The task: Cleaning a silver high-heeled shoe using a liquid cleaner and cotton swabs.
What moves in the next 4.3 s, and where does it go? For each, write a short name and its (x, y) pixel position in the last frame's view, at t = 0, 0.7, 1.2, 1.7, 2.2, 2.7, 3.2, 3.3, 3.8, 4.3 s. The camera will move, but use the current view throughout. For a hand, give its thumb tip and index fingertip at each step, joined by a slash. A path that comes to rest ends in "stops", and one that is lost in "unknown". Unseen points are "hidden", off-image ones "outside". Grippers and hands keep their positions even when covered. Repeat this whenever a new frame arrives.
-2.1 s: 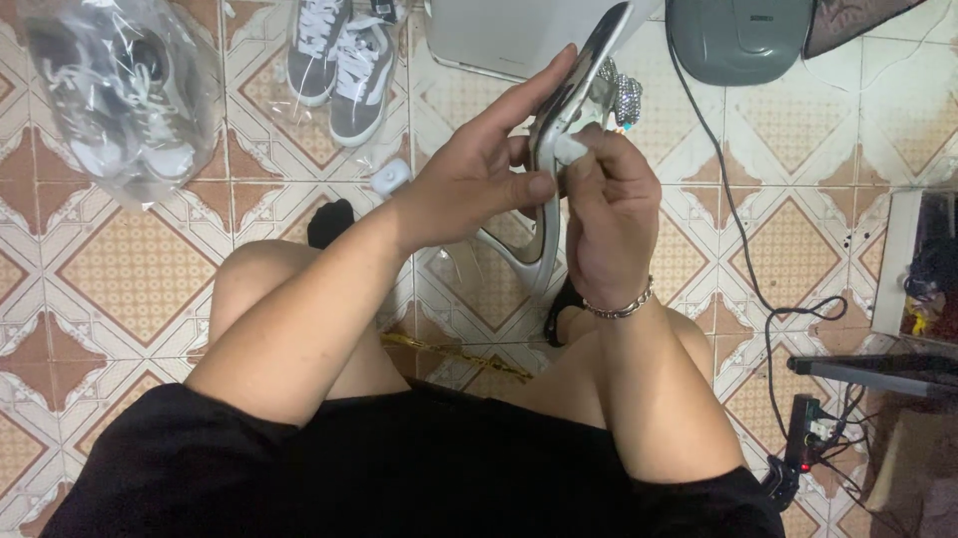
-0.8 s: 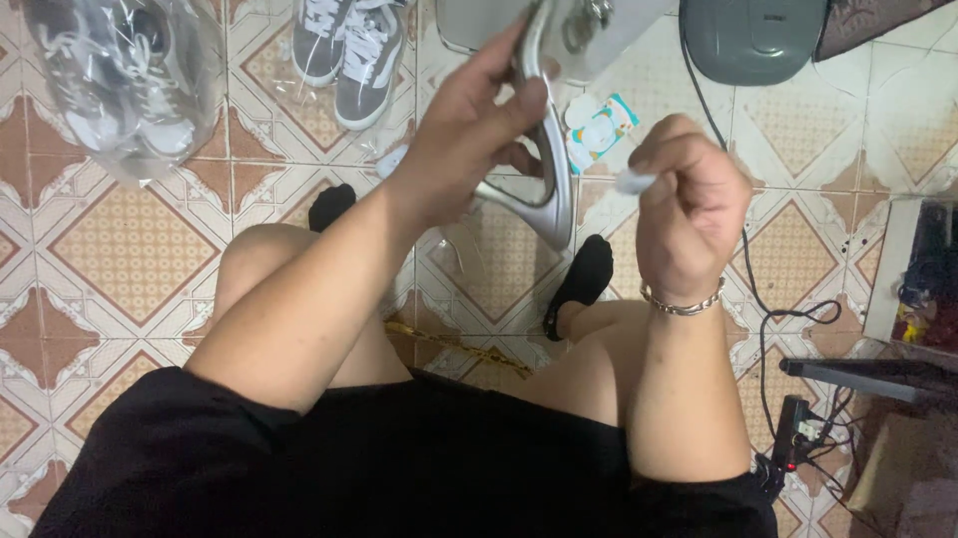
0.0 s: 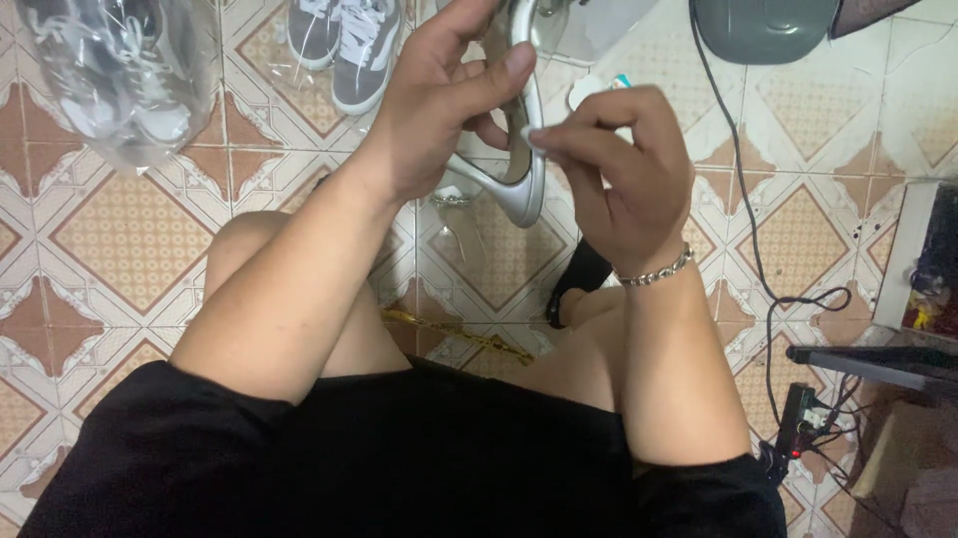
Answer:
silver high-heeled shoe: (527, 82) (477, 27) (473, 29) (454, 16) (453, 24) (454, 28) (455, 27) (457, 28) (502, 56) (473, 38)
small white wipe: (534, 139) (653, 77) (550, 87) (503, 132) (496, 131) (497, 136) (522, 153) (575, 131) (565, 122) (570, 103)
left hand: (524, 62)/outside outside/(475, 5) (427, 2)/(471, 1) (412, 5)/outside (418, 19)/outside (417, 24)/outside (403, 15)/outside (407, 19)/outside (456, 43)/(522, 49) (488, 33)/outside
right hand: (541, 141)/(545, 132) (657, 99)/(670, 73) (552, 93)/(564, 80) (501, 135)/(501, 131) (496, 130)/(499, 126) (499, 142)/(502, 139) (501, 160)/(506, 154) (563, 129)/(557, 138) (579, 122)/(573, 111) (605, 107)/(620, 76)

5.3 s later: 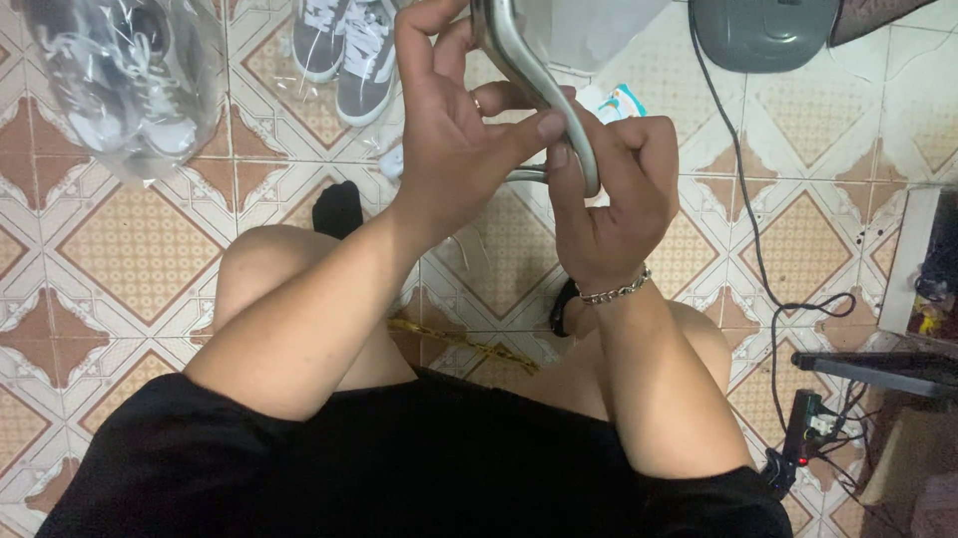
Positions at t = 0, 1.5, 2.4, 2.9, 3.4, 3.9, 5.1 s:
silver high-heeled shoe: (524, 67) (500, 62) (496, 76) (517, 73) (525, 79) (515, 71) (577, 26)
small white wipe: hidden (667, 124) (605, 131) (607, 121) (617, 121) (613, 112) (734, 19)
left hand: (557, 118)/(476, 2) (460, 39)/(512, 88) (495, 62)/(573, 26) (493, 67)/(522, 68) (501, 73)/(537, 92) (524, 98)/(523, 85) (500, 59)/(548, 10)
right hand: (559, 143)/(574, 100) (664, 131)/(686, 92) (595, 143)/(620, 124) (599, 135)/(622, 115) (605, 138)/(626, 119) (615, 117)/(578, 95) (756, 42)/(763, 23)

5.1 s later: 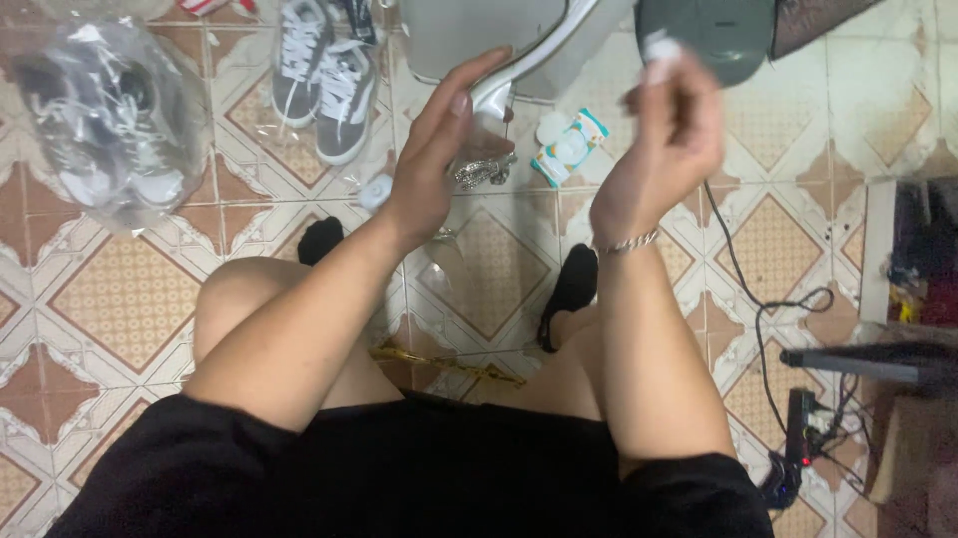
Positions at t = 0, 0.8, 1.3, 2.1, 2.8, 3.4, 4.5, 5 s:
silver high-heeled shoe: (524, 67) (531, 96) (540, 104) (550, 109) (550, 122) (558, 128) (541, 108) (549, 119)
small white wipe: (660, 52) (484, 159) (484, 169) (506, 163) (494, 179) (507, 178) (524, 152) (528, 151)
left hand: (459, 99)/(500, 56) (467, 111)/(518, 80) (479, 118)/(524, 90) (490, 127)/(540, 95) (493, 132)/(534, 106) (499, 145)/(537, 112) (483, 129)/(529, 102) (500, 135)/(533, 103)
right hand: (680, 70)/(685, 54) (503, 157)/(500, 146) (505, 160)/(502, 151) (518, 166)/(504, 157) (516, 175)/(503, 162) (523, 180)/(503, 168) (546, 157)/(536, 137) (552, 164)/(535, 133)

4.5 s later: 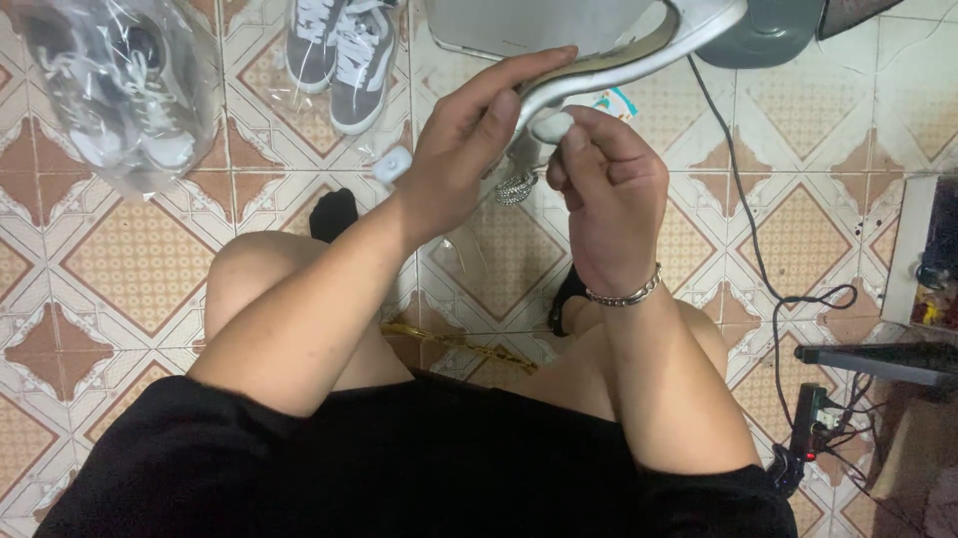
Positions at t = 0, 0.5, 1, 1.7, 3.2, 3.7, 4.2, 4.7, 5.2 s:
silver high-heeled shoe: (576, 79) (584, 91) (597, 99) (595, 102) (578, 83) (583, 89) (565, 70) (572, 83) (580, 90)
small white wipe: (551, 127) (556, 127) (561, 138) (565, 147) (550, 131) (550, 130) (602, 146) (546, 127) (551, 130)
left hand: (512, 101)/(562, 71) (529, 109)/(565, 72) (540, 117)/(573, 79) (532, 118)/(574, 86) (511, 100)/(559, 57) (522, 105)/(566, 67) (506, 88)/(548, 50) (522, 113)/(546, 66) (537, 118)/(562, 68)
right hand: (575, 134)/(564, 112) (582, 142)/(565, 106) (572, 149)/(576, 110) (582, 154)/(577, 125) (555, 149)/(572, 114) (572, 143)/(578, 117) (597, 171)/(613, 123) (569, 148)/(559, 113) (553, 152)/(547, 118)

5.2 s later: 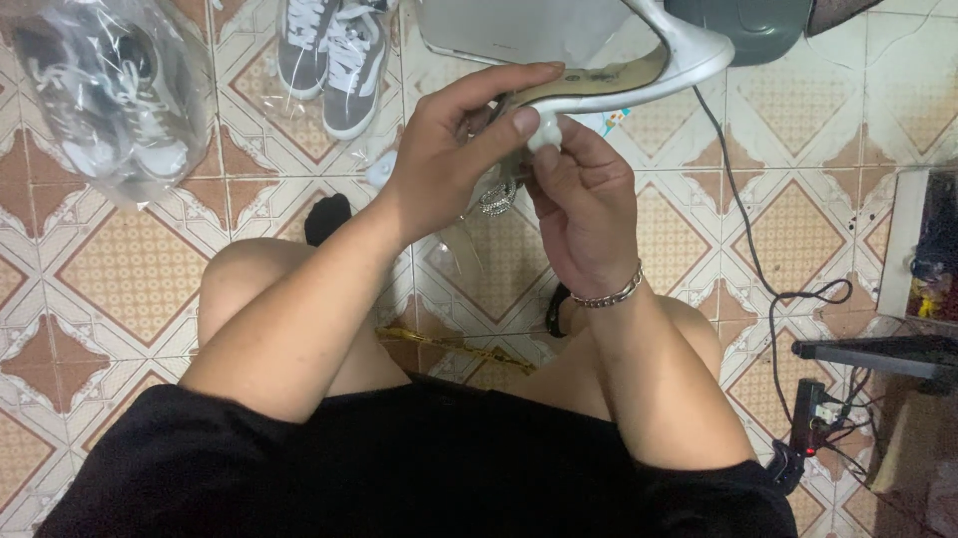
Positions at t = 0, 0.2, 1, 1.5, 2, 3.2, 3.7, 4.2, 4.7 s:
silver high-heeled shoe: (572, 94) (572, 92) (557, 80) (572, 90) (569, 80) (559, 82) (555, 81) (564, 87) (566, 91)
small white wipe: (545, 133) (534, 144) (564, 140) (538, 149) (539, 156) (541, 136) (558, 136) (536, 144) (545, 142)
left hand: (530, 122)/(554, 72) (522, 113)/(549, 68) (515, 111)/(536, 70) (519, 117)/(544, 68) (518, 113)/(535, 66) (529, 117)/(541, 64) (528, 116)/(538, 60) (528, 118)/(543, 67) (535, 125)/(544, 73)
right hand: (547, 155)/(540, 122) (543, 165)/(545, 136) (568, 145)/(570, 130) (536, 166)/(538, 134) (540, 167)/(535, 147) (556, 150)/(553, 126) (566, 149)/(556, 131) (556, 154)/(545, 132) (559, 152)/(544, 135)

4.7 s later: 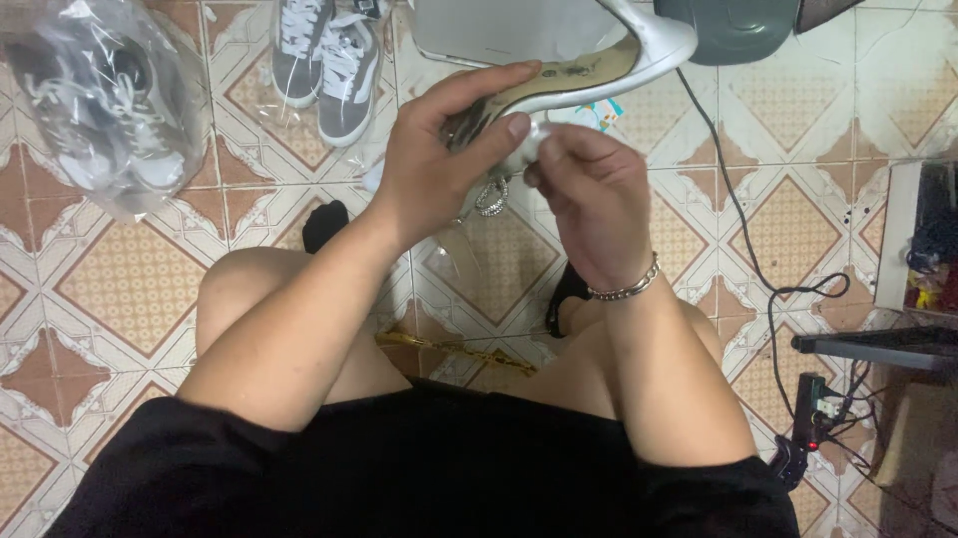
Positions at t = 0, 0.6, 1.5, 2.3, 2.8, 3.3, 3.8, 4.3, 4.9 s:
silver high-heeled shoe: (551, 91) (550, 90) (548, 90) (547, 94) (533, 86) (542, 92) (538, 89) (540, 87) (516, 79)
small white wipe: (533, 142) (524, 153) (517, 156) (549, 162) (544, 120) (493, 156) (491, 174) (482, 168) (524, 135)
left hand: (522, 126)/(529, 74) (519, 125)/(530, 71) (516, 125)/(527, 74) (509, 129)/(526, 76) (478, 95)/(520, 65) (489, 99)/(530, 74) (488, 92)/(524, 72) (493, 96)/(524, 82) (477, 83)/(509, 79)
right hand: (546, 152)/(531, 135) (553, 151)/(534, 141) (548, 152)/(525, 143) (556, 164)/(545, 164) (559, 129)/(567, 113) (534, 148)/(521, 137) (509, 192)/(493, 194) (527, 164)/(498, 166) (529, 159)/(517, 168)

